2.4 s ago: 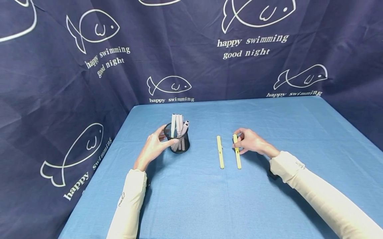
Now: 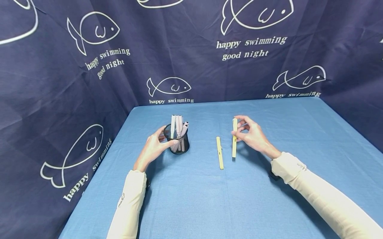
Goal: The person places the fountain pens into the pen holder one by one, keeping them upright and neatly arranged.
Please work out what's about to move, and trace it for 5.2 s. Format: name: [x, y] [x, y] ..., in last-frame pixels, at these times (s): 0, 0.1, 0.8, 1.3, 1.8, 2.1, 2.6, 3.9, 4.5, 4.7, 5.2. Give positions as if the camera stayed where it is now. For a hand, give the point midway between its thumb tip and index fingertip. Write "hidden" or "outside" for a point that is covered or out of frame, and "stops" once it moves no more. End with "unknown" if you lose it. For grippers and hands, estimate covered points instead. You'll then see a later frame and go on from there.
yellow fountain pen: [235, 138] [235, 137] [233, 133] [232, 132] [231, 132] [229, 130] [226, 129] [218, 127] [215, 126] [214, 126] [211, 125]
right hand: [237, 125] [236, 125] [237, 121] [236, 120] [234, 119] [232, 118] [229, 117] [221, 115] [218, 114] [217, 114] [214, 113]

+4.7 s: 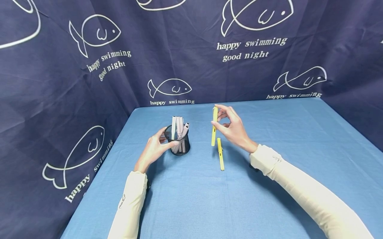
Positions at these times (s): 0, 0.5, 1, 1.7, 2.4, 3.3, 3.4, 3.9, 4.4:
yellow fountain pen: [214, 127] [211, 126] [208, 126] [202, 127] [196, 127] [191, 125] [190, 125] [187, 124] [185, 123]
right hand: [217, 115] [214, 114] [211, 113] [204, 114] [200, 114] [194, 112] [193, 112] [190, 112] [188, 110]

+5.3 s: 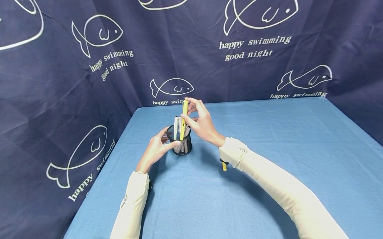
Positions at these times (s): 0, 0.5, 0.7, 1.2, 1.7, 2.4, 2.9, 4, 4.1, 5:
yellow fountain pen: [184, 120] [182, 119] [182, 119] [180, 120] [179, 122] [179, 138] stops
right hand: [186, 106] [184, 105] [183, 105] [182, 107] [181, 108] [187, 106] [192, 108] [203, 109] [205, 109] [213, 114]

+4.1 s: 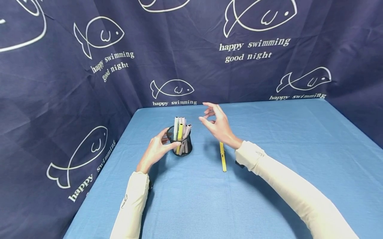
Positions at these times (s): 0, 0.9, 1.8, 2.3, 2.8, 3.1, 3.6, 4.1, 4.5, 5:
right hand: [205, 110] [212, 114] [219, 117] [223, 119] [224, 121] [225, 122] [226, 123] [226, 127] [227, 129] [227, 133]

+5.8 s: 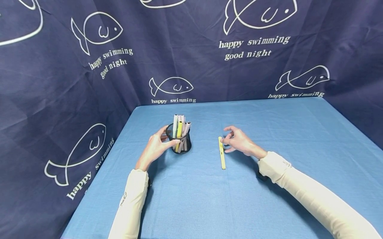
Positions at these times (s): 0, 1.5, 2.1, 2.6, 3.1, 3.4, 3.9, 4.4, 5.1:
yellow fountain pen: [222, 153] [222, 153] [222, 153] [222, 153] [222, 152] [223, 152] [223, 151] [223, 148] [221, 142]
right hand: [227, 136] [224, 140] [224, 141] [223, 142] [223, 143] [224, 142] [225, 141] [225, 137] [223, 130]

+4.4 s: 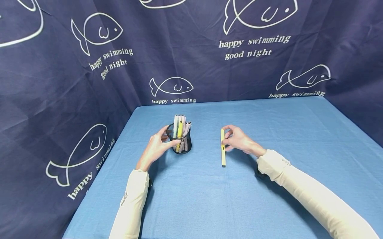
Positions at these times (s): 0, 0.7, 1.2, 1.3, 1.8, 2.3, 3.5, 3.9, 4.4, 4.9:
yellow fountain pen: [223, 148] [222, 142] [220, 140] [219, 139] [218, 138] [216, 137] [209, 133] [206, 132] [204, 132] [201, 132]
right hand: [225, 137] [224, 130] [222, 128] [222, 128] [220, 127] [218, 125] [211, 121] [209, 121] [207, 120] [204, 121]

